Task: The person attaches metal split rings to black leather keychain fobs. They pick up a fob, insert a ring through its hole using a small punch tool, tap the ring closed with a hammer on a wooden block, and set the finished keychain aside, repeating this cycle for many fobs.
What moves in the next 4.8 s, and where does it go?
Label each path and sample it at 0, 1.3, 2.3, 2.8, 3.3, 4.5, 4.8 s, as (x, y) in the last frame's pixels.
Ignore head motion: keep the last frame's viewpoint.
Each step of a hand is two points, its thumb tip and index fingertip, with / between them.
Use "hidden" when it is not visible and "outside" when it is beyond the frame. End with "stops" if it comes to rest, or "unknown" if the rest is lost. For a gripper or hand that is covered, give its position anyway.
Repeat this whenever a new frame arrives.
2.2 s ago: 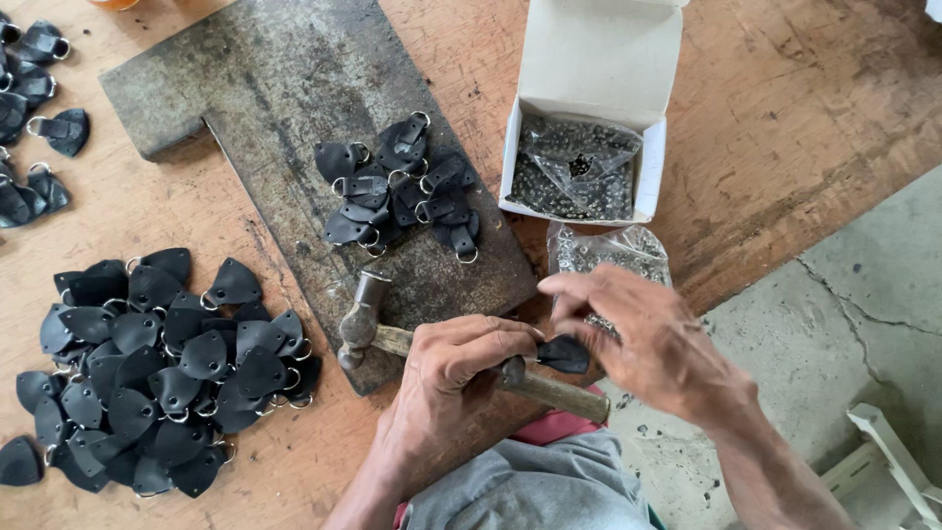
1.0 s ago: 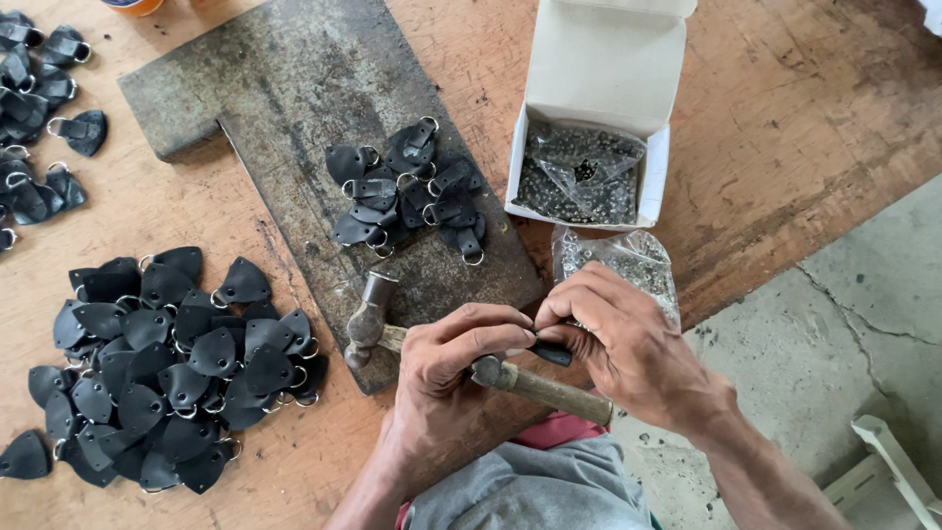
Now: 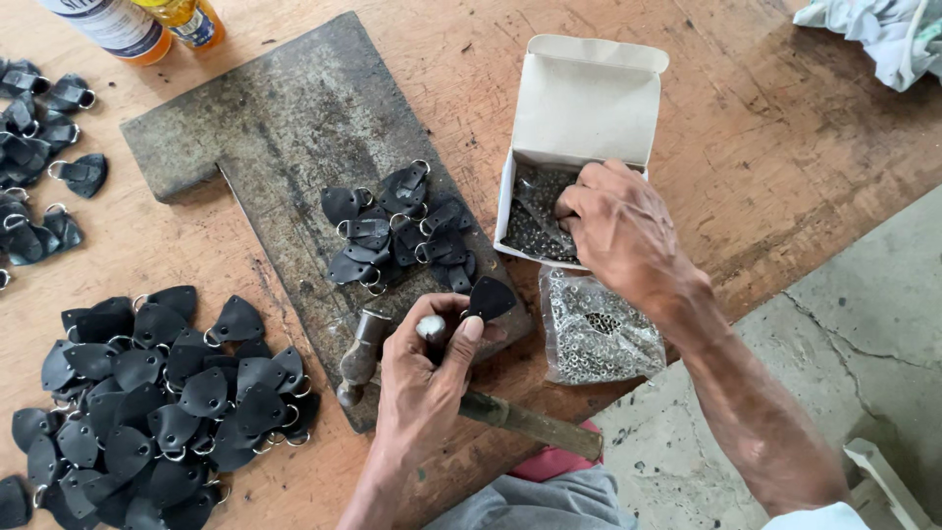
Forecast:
ball-peen hammer with wooden handle: (468, 403) (468, 403) (468, 403) (468, 403) (539, 359) (566, 360) (566, 360)
steel punch rod: (433, 334) (461, 326) (480, 361) (384, 432) (372, 414) (351, 385) (376, 354)
black leather fob with ring: (490, 299) (494, 311) (515, 342) (416, 414) (395, 394) (381, 393) (380, 397)
left hand: (478, 316)/(475, 312) (502, 324)/(504, 317) (529, 366)/(521, 339) (432, 408)/(426, 401) (419, 398)/(414, 379) (378, 394)/(364, 370) (398, 373)/(393, 346)
right hand: (578, 220)/(573, 218) (528, 317)/(527, 298) (537, 354)/(551, 325) (475, 375)/(476, 326) (542, 357)/(534, 309) (426, 365)/(406, 342) (429, 370)/(400, 343)

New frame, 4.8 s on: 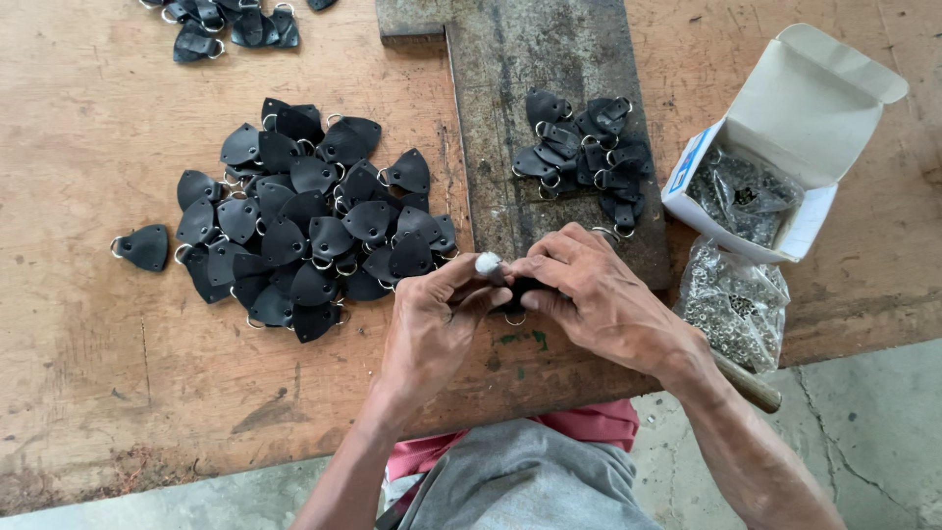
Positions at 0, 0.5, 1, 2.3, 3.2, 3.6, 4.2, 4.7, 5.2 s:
ball-peen hammer with wooden handle: (671, 337) (671, 337) (682, 320) (664, 337) (612, 323) (633, 333) stops
steel punch rod: (487, 269) (502, 275) (528, 284) (518, 271) hidden hidden (599, 269) (597, 271) (605, 284)
black leather fob with ring: (517, 296) (521, 293) hidden (455, 262) stops
black leather fob with ring: (620, 183) (620, 183) (620, 183) (620, 183) hidden hidden (681, 260) (672, 270) (674, 272)
left hand: (500, 294)/(505, 268) (510, 295)/(509, 265) (520, 298)/(522, 272) (527, 295)/(506, 267) (581, 200)/(579, 169) (564, 207)/(553, 181) (631, 282)/(626, 268) (624, 298)/(603, 293) (634, 313)/(620, 309)
right hand: (527, 304)/(510, 269) (562, 304)/(552, 252) (622, 308)/(634, 273) (612, 313)/(613, 260) (594, 331)/(600, 298) (691, 316)/(696, 308) (701, 315)/(708, 311) (694, 309)/(693, 316) (641, 297)/(650, 293)

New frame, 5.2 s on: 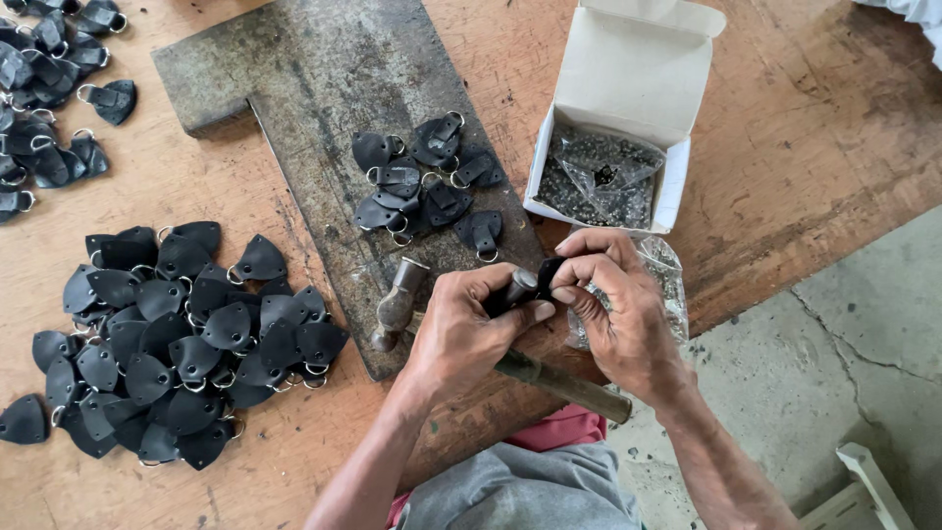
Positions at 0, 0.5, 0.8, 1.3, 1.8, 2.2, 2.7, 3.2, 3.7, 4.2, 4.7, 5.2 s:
steel punch rod: (514, 290) (507, 303) (499, 283) (486, 275) (476, 266) (472, 271) (478, 297) (495, 309) (508, 309) (452, 276) (442, 275) (465, 295)
black leather fob with ring: (551, 275) (551, 328) (542, 299) (541, 273) (530, 247) (526, 261) (542, 281) (555, 302) (555, 298) (504, 262) (493, 238) (532, 291)
left hand: (548, 311)/(537, 310) (542, 319)/(550, 331) (525, 297)/(526, 306) (526, 287)/(524, 276) (519, 270)/(518, 255) (518, 274)/(512, 258) (514, 287)/(520, 274) (531, 304)/(538, 291) (522, 305)/(535, 271) (491, 272)/(490, 271) (489, 264)/(482, 247) (517, 290)/(519, 272)
right hand: (556, 289)/(561, 285) (551, 338)/(577, 313) (610, 202)/(616, 193) (605, 179)/(612, 182) (596, 277)/(575, 284) (565, 330)/(547, 320) (573, 334)/(551, 319) (583, 293)/(585, 281) (570, 305)/(561, 276) (587, 230)/(591, 244) (517, 357)/(515, 336) (578, 302)/(579, 292)

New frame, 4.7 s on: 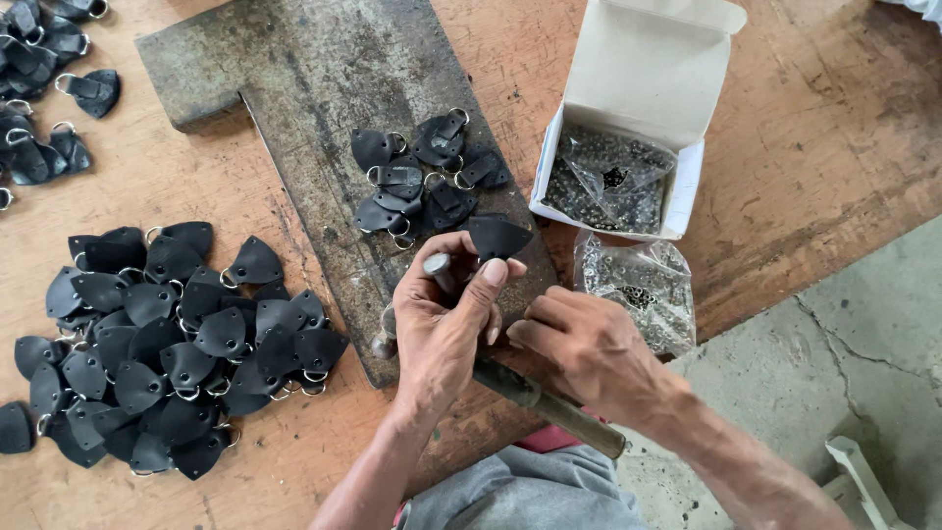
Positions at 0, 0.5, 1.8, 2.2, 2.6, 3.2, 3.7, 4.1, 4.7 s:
steel punch rod: (443, 275) (467, 296) (470, 276) (481, 271) (482, 270) (489, 276) (483, 272) (486, 277) (521, 326)
black leather fob with ring: (497, 238) (537, 294) (537, 260) (541, 253) (538, 247) (543, 247) (538, 243) (542, 250) (545, 293)
left hand: (491, 265)/(484, 247) (520, 291)/(523, 273) (521, 274)/(526, 251) (532, 270)/(536, 255) (539, 277)/(530, 267) (544, 282)/(538, 270) (535, 270)/(535, 258) (541, 279)/(535, 263) (533, 318)/(539, 283)
right hand: (518, 357)/(516, 336) (581, 303)/(583, 293) (611, 179)/(614, 180) (619, 151)/(621, 151) (570, 269)/(550, 260) (544, 268)/(557, 236) (547, 267)/(546, 254) (551, 270)/(554, 254) (559, 289)/(557, 274)

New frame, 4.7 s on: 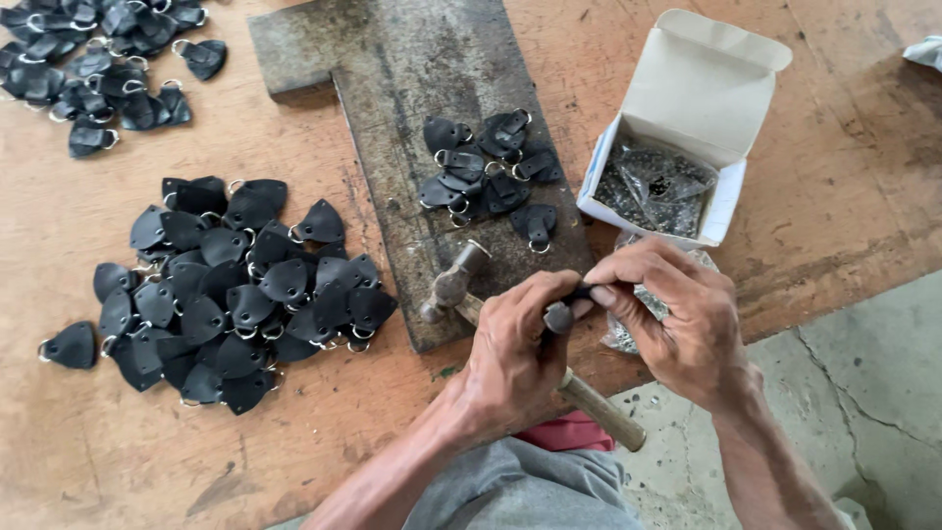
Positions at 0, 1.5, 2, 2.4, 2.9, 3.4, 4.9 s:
ball-peen hammer with wooden handle: (537, 362) (537, 362) (537, 362) (537, 362) (537, 362) (537, 362) (775, 443)
steel punch rod: (555, 321) (365, 336) (368, 350) (422, 299) (410, 289) (427, 295) (476, 288)
black leather fob with ring: (581, 291) (450, 337) (453, 329) (458, 333) (457, 324) (466, 321) hidden
left hand: (566, 316)/(578, 280) (392, 341)/(385, 309) (385, 363)/(373, 337) (444, 318)/(435, 299) (438, 308)/(420, 293) (453, 315)/(446, 308) (476, 301)/(471, 275)
right hand: (594, 290)/(595, 275) (464, 361)/(463, 309) (474, 343)/(461, 300) (481, 337)/(469, 311) (476, 342)/(469, 297) (475, 350)/(463, 292) (882, 346)/(854, 355)

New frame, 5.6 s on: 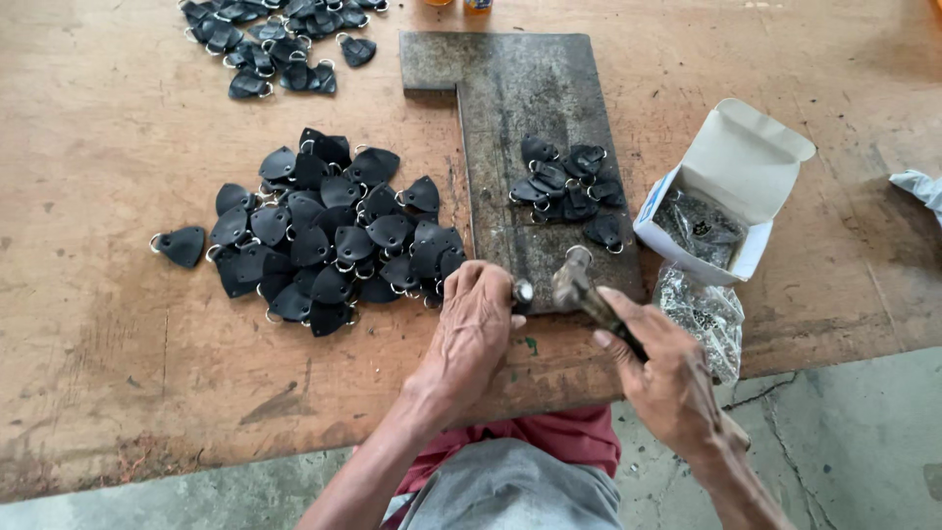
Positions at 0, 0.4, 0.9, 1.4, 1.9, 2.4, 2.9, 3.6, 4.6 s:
ball-peen hammer with wooden handle: (642, 350) (614, 350) (597, 346) stops
steel punch rod: (523, 296) (432, 240) (607, 273) (587, 261) (567, 305) (564, 346) (565, 344) (549, 295) (552, 293)
black leather fob with ring: hidden (428, 193) (447, 251) stops
black leather fob with ring: (605, 231) (605, 231) (607, 243) (619, 272) (633, 306) (644, 341) (630, 328) (627, 281) (628, 268)
left hand: (515, 315)/(507, 292) (444, 257)/(423, 234) (609, 290)/(592, 254) (584, 269)/(600, 245) (586, 326)/(596, 299) (556, 355)/(600, 337) (557, 344)/(604, 312) (590, 305)/(582, 294) (591, 300)/(581, 297)
right hand: (598, 336)/(600, 288) (560, 345)/(563, 299) (673, 346)/(658, 328) (670, 350)/(676, 346) (676, 347)/(672, 335) (626, 358)/(627, 342) (621, 372)/(606, 333) (660, 268)/(665, 262) (629, 312)/(631, 301)

